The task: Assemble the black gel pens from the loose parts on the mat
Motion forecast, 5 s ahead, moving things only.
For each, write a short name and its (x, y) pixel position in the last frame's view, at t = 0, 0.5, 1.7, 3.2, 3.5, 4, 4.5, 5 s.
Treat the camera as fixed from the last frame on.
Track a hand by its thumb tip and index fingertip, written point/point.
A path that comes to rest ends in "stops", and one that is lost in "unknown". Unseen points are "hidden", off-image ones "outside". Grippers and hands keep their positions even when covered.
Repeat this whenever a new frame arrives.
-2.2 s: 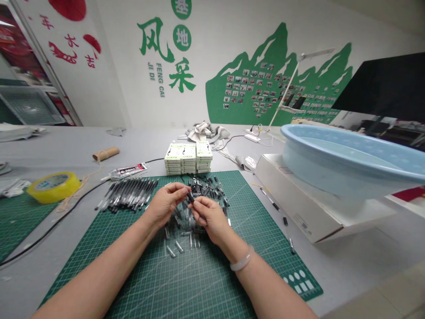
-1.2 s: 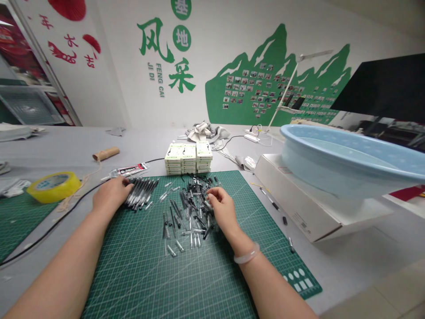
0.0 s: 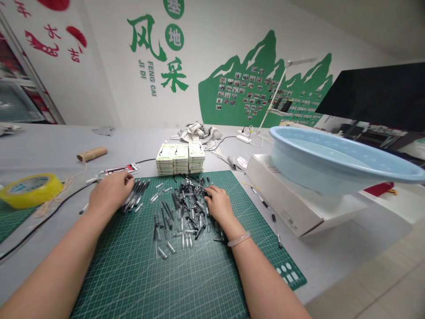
gel pen with clear barrel: hidden hidden (207, 193) (200, 196) (195, 197) (188, 204) (195, 194) (196, 194)
thin black ink refill: hidden hidden (172, 181) (168, 178) (185, 186) hidden hidden hidden
left hand: (134, 179)/(132, 181) (167, 204)/(170, 204) (155, 191)/(161, 197) (150, 168)/(159, 171) (172, 181)/(179, 183) (173, 182)/(183, 179) (161, 201)/(163, 202) (167, 213)/(171, 213)
right hand: (207, 198)/(204, 190) (212, 194)/(207, 191) (207, 192)/(204, 188) (201, 196)/(196, 194) (193, 200)/(193, 195) (192, 198)/(187, 200) (196, 196)/(197, 194) (197, 196)/(199, 193)

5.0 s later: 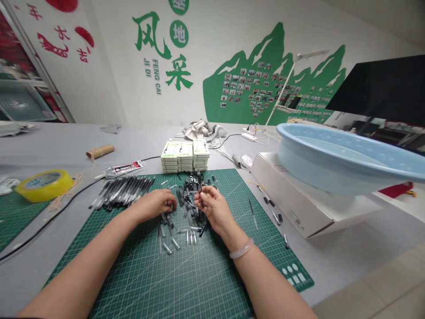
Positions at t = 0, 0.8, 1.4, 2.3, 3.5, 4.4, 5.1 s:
gel pen with clear barrel: (201, 191) (197, 197) (197, 195) (215, 183) (226, 179) (203, 195) (194, 200)
left hand: (171, 210)/(175, 210) (173, 191)/(174, 190) (167, 198)/(170, 197) (167, 198)/(171, 197) (170, 208)/(175, 207) (176, 184)/(177, 183) (177, 183)/(178, 178)
right hand: (202, 193)/(203, 191) (197, 198)/(197, 193) (198, 198)/(197, 193) (216, 187)/(217, 184) (227, 184)/(228, 181) (202, 195)/(202, 191) (195, 201)/(195, 197)

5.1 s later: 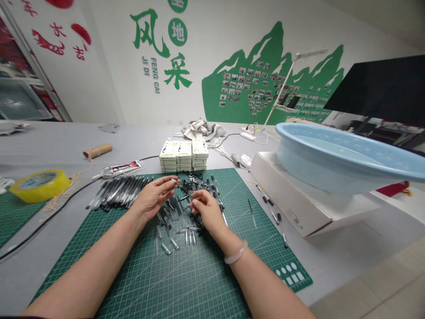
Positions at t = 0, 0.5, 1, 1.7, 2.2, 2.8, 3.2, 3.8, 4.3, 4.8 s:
gel pen with clear barrel: (193, 200) (193, 199) (192, 197) (188, 198) (188, 198) (190, 198) (155, 175) hidden hidden hidden
left hand: (176, 183)/(177, 178) (181, 186)/(181, 182) (182, 185)/(183, 183) (180, 186)/(184, 184) (180, 186)/(181, 184) (190, 195)/(195, 191) (158, 171)/(163, 174) (117, 186)/(109, 190) (115, 180)/(111, 183) (172, 192)/(174, 193)
right hand: (194, 201)/(194, 197) (191, 202)/(194, 197) (192, 197)/(190, 202) (193, 195)/(187, 206) (192, 196)/(187, 207) (193, 196)/(189, 204) (195, 195)/(190, 198) (204, 192)/(203, 194) (206, 191)/(205, 193) (223, 186)/(221, 185)

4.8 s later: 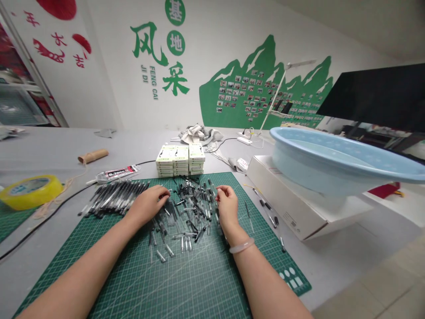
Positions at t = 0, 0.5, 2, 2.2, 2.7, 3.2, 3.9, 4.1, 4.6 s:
left hand: (168, 197)/(170, 198) (167, 195)/(170, 195) (171, 201)/(174, 202) (171, 200)/(174, 202) (171, 201)/(175, 202) (171, 200)/(175, 202) (170, 202)/(176, 201) (171, 203)/(177, 202) (168, 205)/(175, 208)
right hand: (220, 190)/(218, 189) (208, 197)/(212, 195) (213, 195)/(215, 194) (213, 195)/(214, 194) (212, 195)/(213, 195) (212, 196)/(213, 196) (211, 198)/(215, 196) (210, 200)/(212, 197) (211, 200)/(214, 199)

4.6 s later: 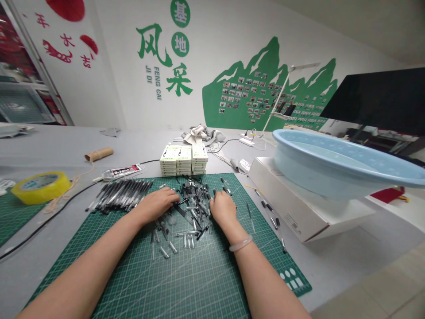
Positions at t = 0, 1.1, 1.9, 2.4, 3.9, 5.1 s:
gel pen with clear barrel: (214, 194) (203, 197) (198, 198) (187, 204) stops
thin black ink refill: hidden (159, 171) (172, 185) hidden hidden hidden
left hand: (171, 203)/(177, 206) (150, 169)/(150, 169) (161, 181)/(163, 181) (184, 198)/(183, 200) (180, 184)/(179, 183) (184, 197)/(186, 196)
right hand: (213, 199)/(216, 199) (203, 196)/(200, 193) (200, 198)/(196, 197) (184, 209)/(181, 207) (193, 200)/(188, 200) (188, 206)/(189, 208)

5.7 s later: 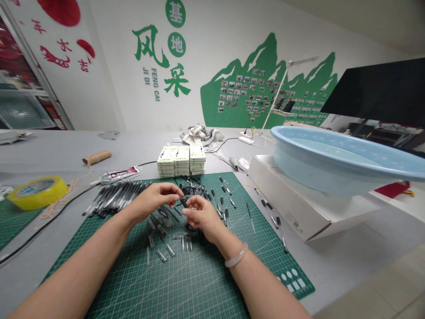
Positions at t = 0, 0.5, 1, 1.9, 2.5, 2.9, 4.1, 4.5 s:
gel pen with clear barrel: (186, 203) (186, 204) (198, 194) hidden hidden hidden hidden hidden
clear pen barrel with black grip: hidden hidden hidden hidden hidden hidden (206, 208) (196, 202)
left hand: (179, 198)/(182, 198) (179, 198)/(182, 198) (192, 204)/(193, 199) (109, 196)/(106, 196) (115, 195)/(109, 199) unknown
right hand: (184, 209)/(187, 206) (184, 208)/(186, 209) (200, 195)/(201, 192) (206, 195)/(207, 192) (215, 194)/(212, 191) (223, 194)/(219, 191) (202, 199)/(201, 195) (190, 207)/(193, 203)

